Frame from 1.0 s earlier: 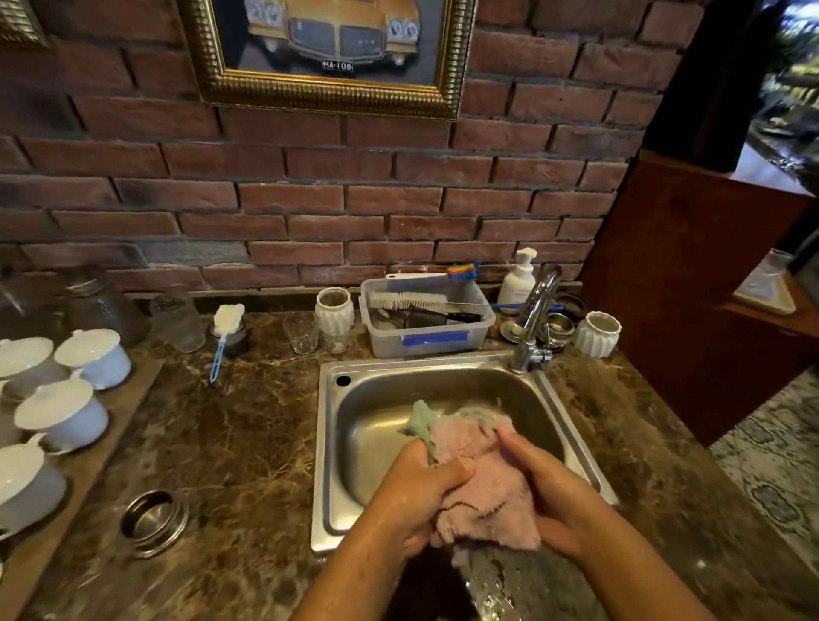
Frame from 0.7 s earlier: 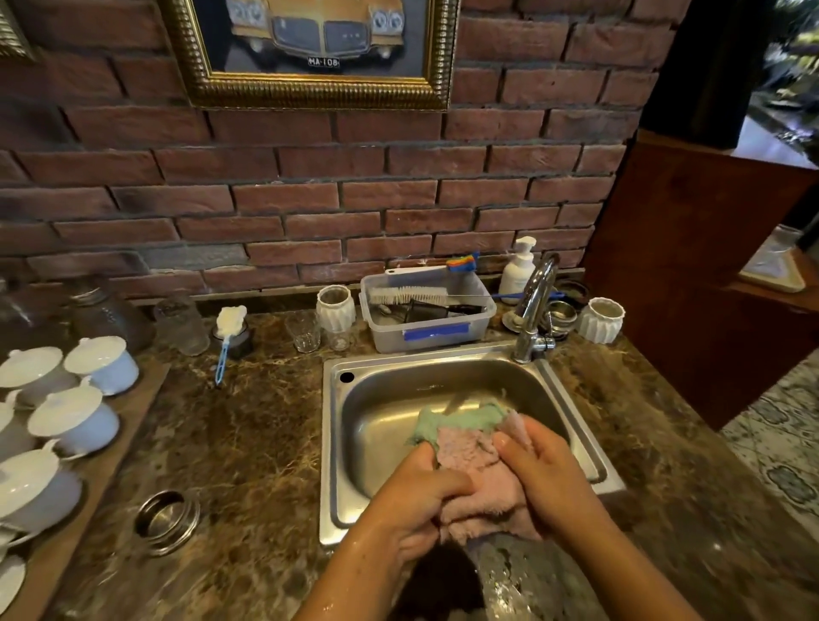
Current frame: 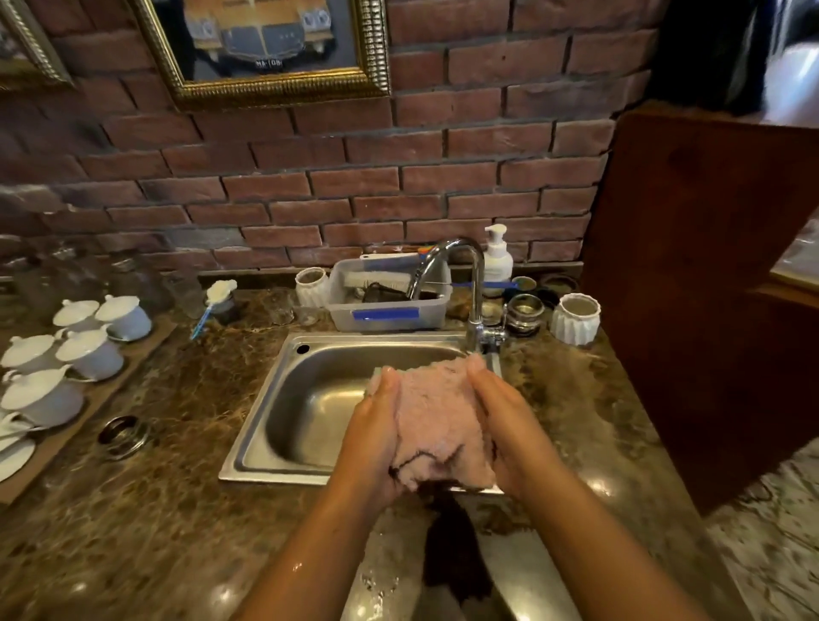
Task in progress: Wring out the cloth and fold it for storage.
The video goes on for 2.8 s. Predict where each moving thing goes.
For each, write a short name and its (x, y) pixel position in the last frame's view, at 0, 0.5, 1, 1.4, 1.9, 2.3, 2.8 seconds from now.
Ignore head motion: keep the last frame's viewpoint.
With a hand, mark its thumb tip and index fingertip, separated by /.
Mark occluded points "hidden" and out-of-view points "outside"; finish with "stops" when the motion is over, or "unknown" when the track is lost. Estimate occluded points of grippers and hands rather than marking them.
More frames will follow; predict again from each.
pink and green cloth bundle: (435, 423) (464, 396) (460, 375) (495, 413) (593, 520) (587, 562) (586, 560)
left hand: (398, 368)/(425, 380) (470, 395)/(451, 373) (457, 373)/(438, 349) (481, 401)/(471, 387) (586, 487)/(582, 466) (575, 549)/(571, 524) (579, 529)/(570, 500)
right hand: (462, 367)/(439, 370) (516, 396)/(501, 410) (504, 394)/(498, 415) (558, 434)/(561, 450) (614, 454)/(595, 469) (612, 525)/(617, 535) (586, 539)/(582, 504)

